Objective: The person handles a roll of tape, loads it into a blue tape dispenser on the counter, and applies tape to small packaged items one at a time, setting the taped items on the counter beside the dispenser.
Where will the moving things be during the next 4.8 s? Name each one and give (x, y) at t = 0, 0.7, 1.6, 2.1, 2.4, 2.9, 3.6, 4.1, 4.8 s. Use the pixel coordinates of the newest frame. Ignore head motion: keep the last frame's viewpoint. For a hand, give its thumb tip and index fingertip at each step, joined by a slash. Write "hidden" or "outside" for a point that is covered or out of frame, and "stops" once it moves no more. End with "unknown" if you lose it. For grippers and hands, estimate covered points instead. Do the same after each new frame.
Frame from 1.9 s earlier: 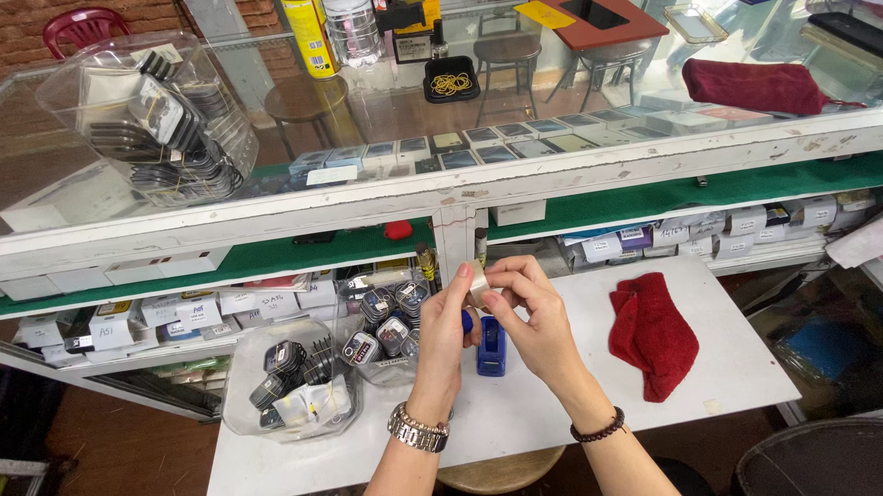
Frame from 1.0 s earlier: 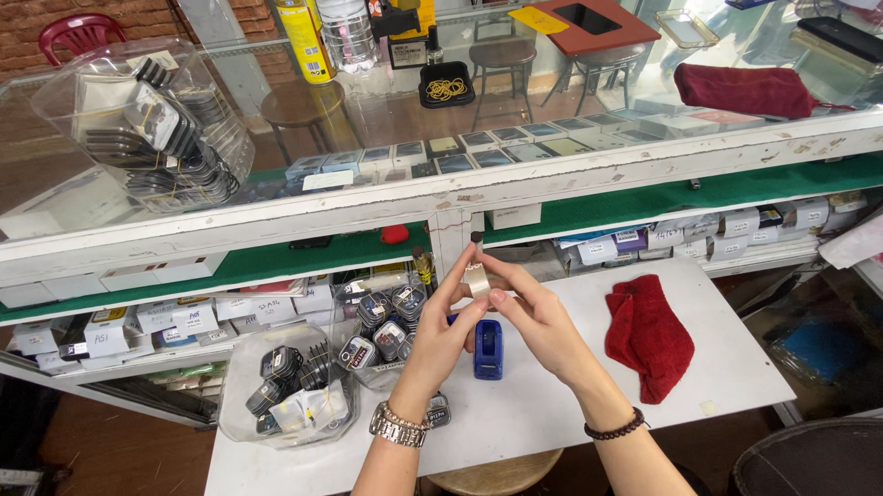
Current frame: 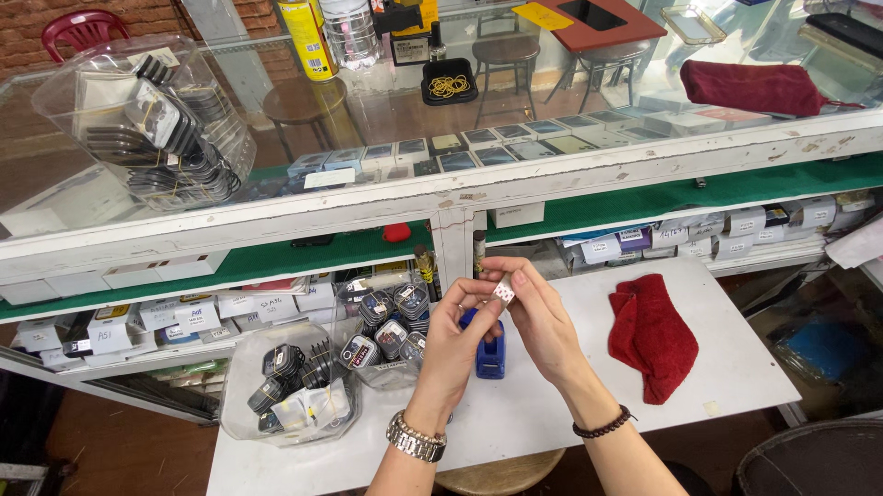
clear tape roll: (502, 291) (502, 294) (507, 292) (508, 289) (505, 293) (481, 283) (480, 280) (485, 279) (479, 286)
left hand: (498, 304)/(496, 296) (498, 300)/(496, 300) (500, 299)/(501, 301) (500, 299)/(503, 297) (497, 295)/(499, 300) (497, 300)/(485, 285) (497, 301)/(486, 290) (465, 277)/(461, 254) (453, 275)/(481, 264)
right hand: (520, 271)/(486, 265) (515, 284)/(488, 272) (522, 281)/(492, 268) (525, 275)/(494, 262) (520, 281)/(492, 268) (504, 295)/(494, 265) (506, 284)/(501, 267) (490, 296)/(486, 260) (499, 301)/(487, 276)

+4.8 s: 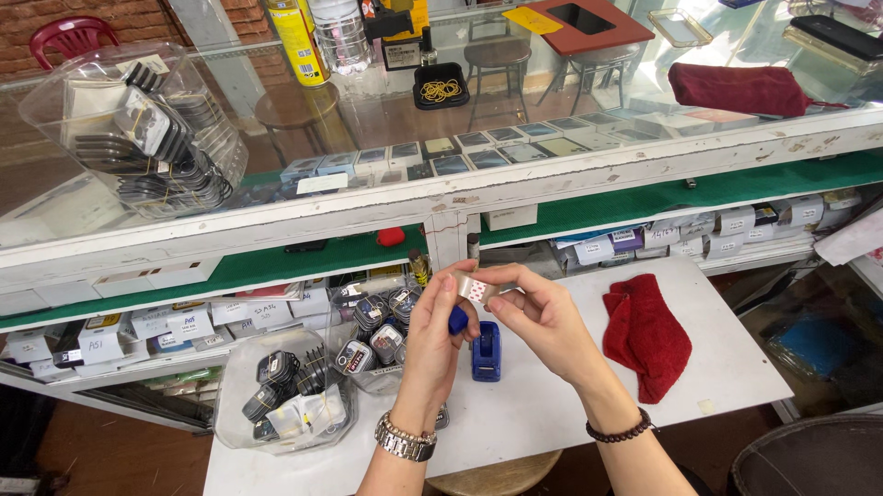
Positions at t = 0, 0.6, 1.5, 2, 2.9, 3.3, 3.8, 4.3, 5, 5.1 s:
clear tape roll: (473, 289) (465, 289) (465, 289) (467, 290) (471, 296) (470, 301) (468, 307) stops
blue dispenser spool: (457, 320) (454, 324) (454, 325) (459, 327) (434, 307) stops
left hand: (447, 279)/(474, 267) (439, 277)/(474, 265) (443, 279)/(473, 262) (446, 281)/(476, 267) (462, 272)/(461, 300) (472, 277)/(459, 300) (478, 284)/(456, 306) (482, 285)/(461, 304) (461, 288)/(463, 307) (465, 289)/(463, 307)
right hand: (493, 305)/(481, 279) (483, 303)/(474, 284) (486, 305)/(480, 287) (481, 307)/(482, 293) (489, 293)/(489, 272) (500, 298)/(489, 288) (491, 303)/(493, 300) (497, 305)/(499, 305) (491, 309)/(486, 299) (491, 302)/(488, 300)

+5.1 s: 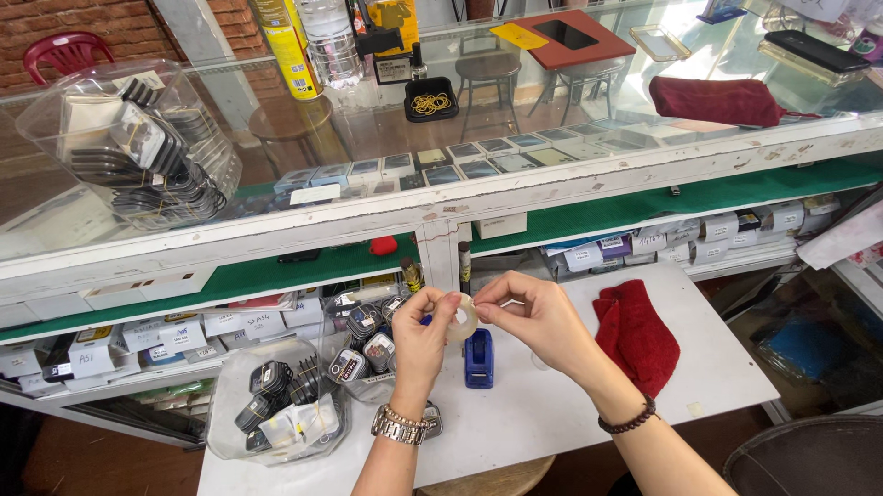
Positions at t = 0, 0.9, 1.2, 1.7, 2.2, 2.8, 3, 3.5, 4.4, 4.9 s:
clear tape roll: (459, 317) (438, 319) (441, 317) (443, 319) (437, 319) (441, 316) (441, 316) (435, 320) (443, 331) (435, 321)
blue dispenser spool: (426, 320) (413, 320) (408, 320) (411, 323) (411, 321) (411, 319) (413, 322) stops
left hand: (456, 296)/(455, 314) (429, 299)/(433, 319) (443, 298)/(434, 311) (448, 302)/(437, 314) (422, 294)/(434, 316) (446, 298)/(449, 301) (452, 306)/(451, 306) (440, 307)/(444, 309) (459, 323)/(451, 322) (435, 302)/(444, 305)
right hand: (481, 307)/(479, 305) (464, 316)/(458, 314) (469, 312)/(462, 310) (462, 316)/(468, 315) (472, 302)/(464, 296) (463, 303)/(464, 305) (461, 308)/(471, 304) (458, 301)/(451, 299) (468, 326)/(472, 319) (463, 305)/(459, 303)

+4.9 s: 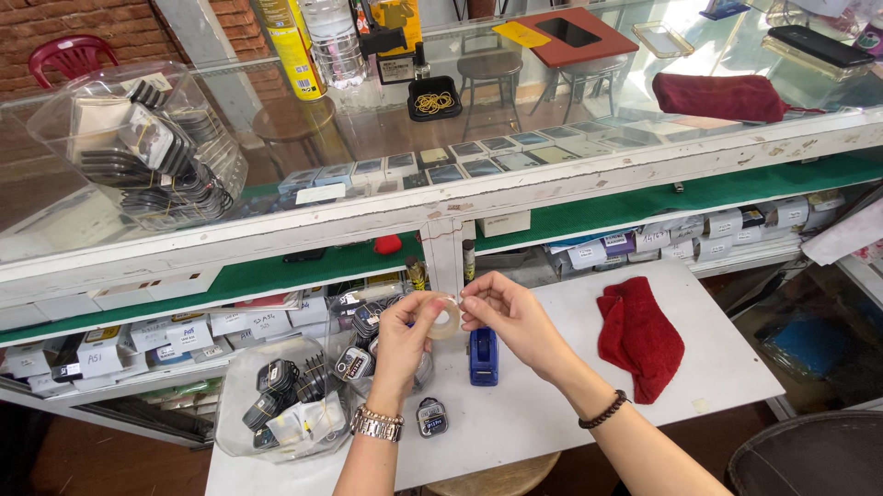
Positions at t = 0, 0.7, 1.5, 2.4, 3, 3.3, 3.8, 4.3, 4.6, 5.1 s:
clear tape roll: (441, 318) (444, 315) (442, 310) (456, 314) (478, 328) (513, 326) (517, 313) (510, 305) (501, 306) (493, 310)
blue dispenser spool: (419, 324) (413, 317) hidden hidden (460, 351) (463, 346) (480, 315) (499, 308) (492, 308) (487, 310)
left hand: (441, 300)/(450, 302) (449, 300)/(453, 301) (427, 288)/(442, 309) (443, 291)/(460, 313) (477, 320)/(490, 326) (470, 314)/(475, 318) (487, 315)/(489, 302) (503, 321)/(494, 302) (497, 318)/(486, 304) (491, 317)/(484, 301)
right hand: (469, 303)/(465, 301) (469, 311)/(465, 314) (470, 319)/(467, 303) (480, 291)/(467, 267) (499, 274)/(495, 286) (529, 285)/(527, 291) (555, 284)/(546, 289) (537, 280)/(530, 285) (534, 280)/(524, 288) (528, 289)/(521, 293)

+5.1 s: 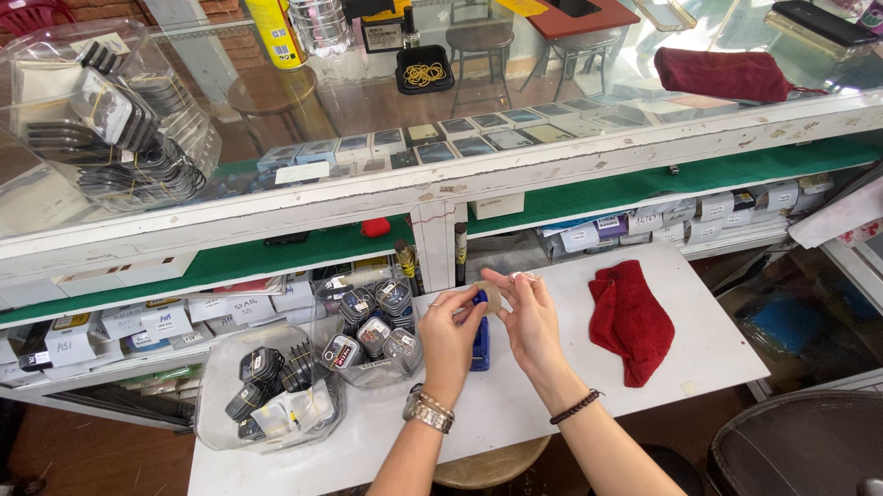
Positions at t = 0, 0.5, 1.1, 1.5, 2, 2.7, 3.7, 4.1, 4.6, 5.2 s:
clear tape roll: (486, 296) (481, 295) (471, 317) (472, 317) stops
blue tape dispenser: (480, 347) (480, 347) (480, 347) (480, 347) (480, 347) (476, 335) stops
left hand: (484, 304)/(477, 287) (475, 310)/(472, 288) (478, 317)/(471, 304) (479, 312)/(468, 310) (481, 312)/(469, 315) (483, 358)/(454, 307) (480, 360)/(460, 298) (477, 331)/(481, 302) stops
right hand: (522, 274)/(514, 279) (512, 279)/(504, 282) (473, 293)/(469, 299) (468, 293)/(471, 300) (468, 291)/(470, 294) (471, 306)/(473, 305) (494, 371)/(488, 357) (480, 344)/(482, 350) (498, 349)/(498, 356) (534, 335)/(553, 335)

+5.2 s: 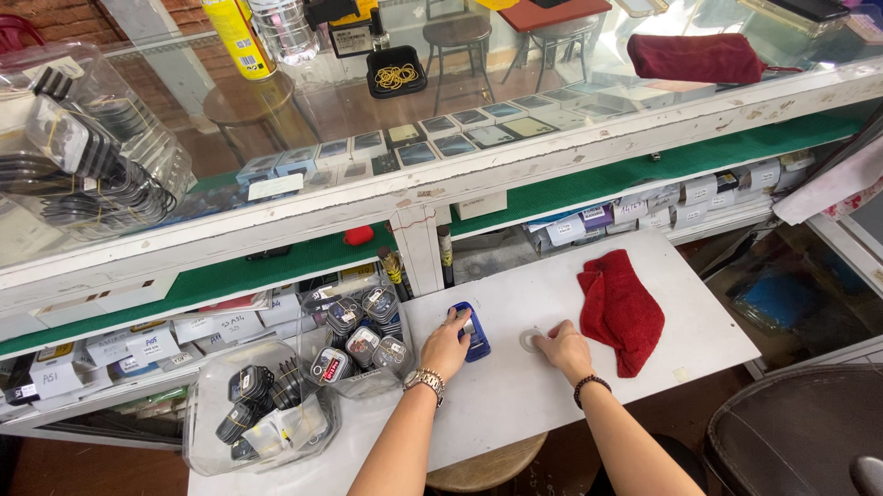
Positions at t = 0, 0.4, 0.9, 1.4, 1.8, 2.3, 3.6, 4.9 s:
clear tape roll: (466, 325) (467, 324) (469, 324) (468, 315) (489, 312) (517, 307) stops
blue tape dispenser: (470, 332) (471, 331) (472, 333) (467, 323) (509, 310) (516, 317) stops
empty clear tape core: (531, 339) (568, 332) (553, 335) (553, 335) (553, 335) (553, 335) (553, 335) hidden
small black packaged items: hidden hidden (413, 421) (413, 421) (413, 417) (451, 369) (449, 349) (453, 359)
left hand: (472, 334)/(473, 303) (483, 344)/(467, 302) (461, 344)/(462, 334) (442, 373)/(439, 377) (428, 393)/(413, 380) (459, 358)/(448, 338) (456, 323)/(452, 330) (516, 335)/(510, 329)
right hand: (527, 332)/(547, 331) (566, 321)/(579, 317) (552, 307)/(560, 300) (468, 352)/(441, 311) (505, 331)/(485, 293) (470, 360)/(462, 335) (476, 393)/(481, 389) (516, 312)/(520, 326)

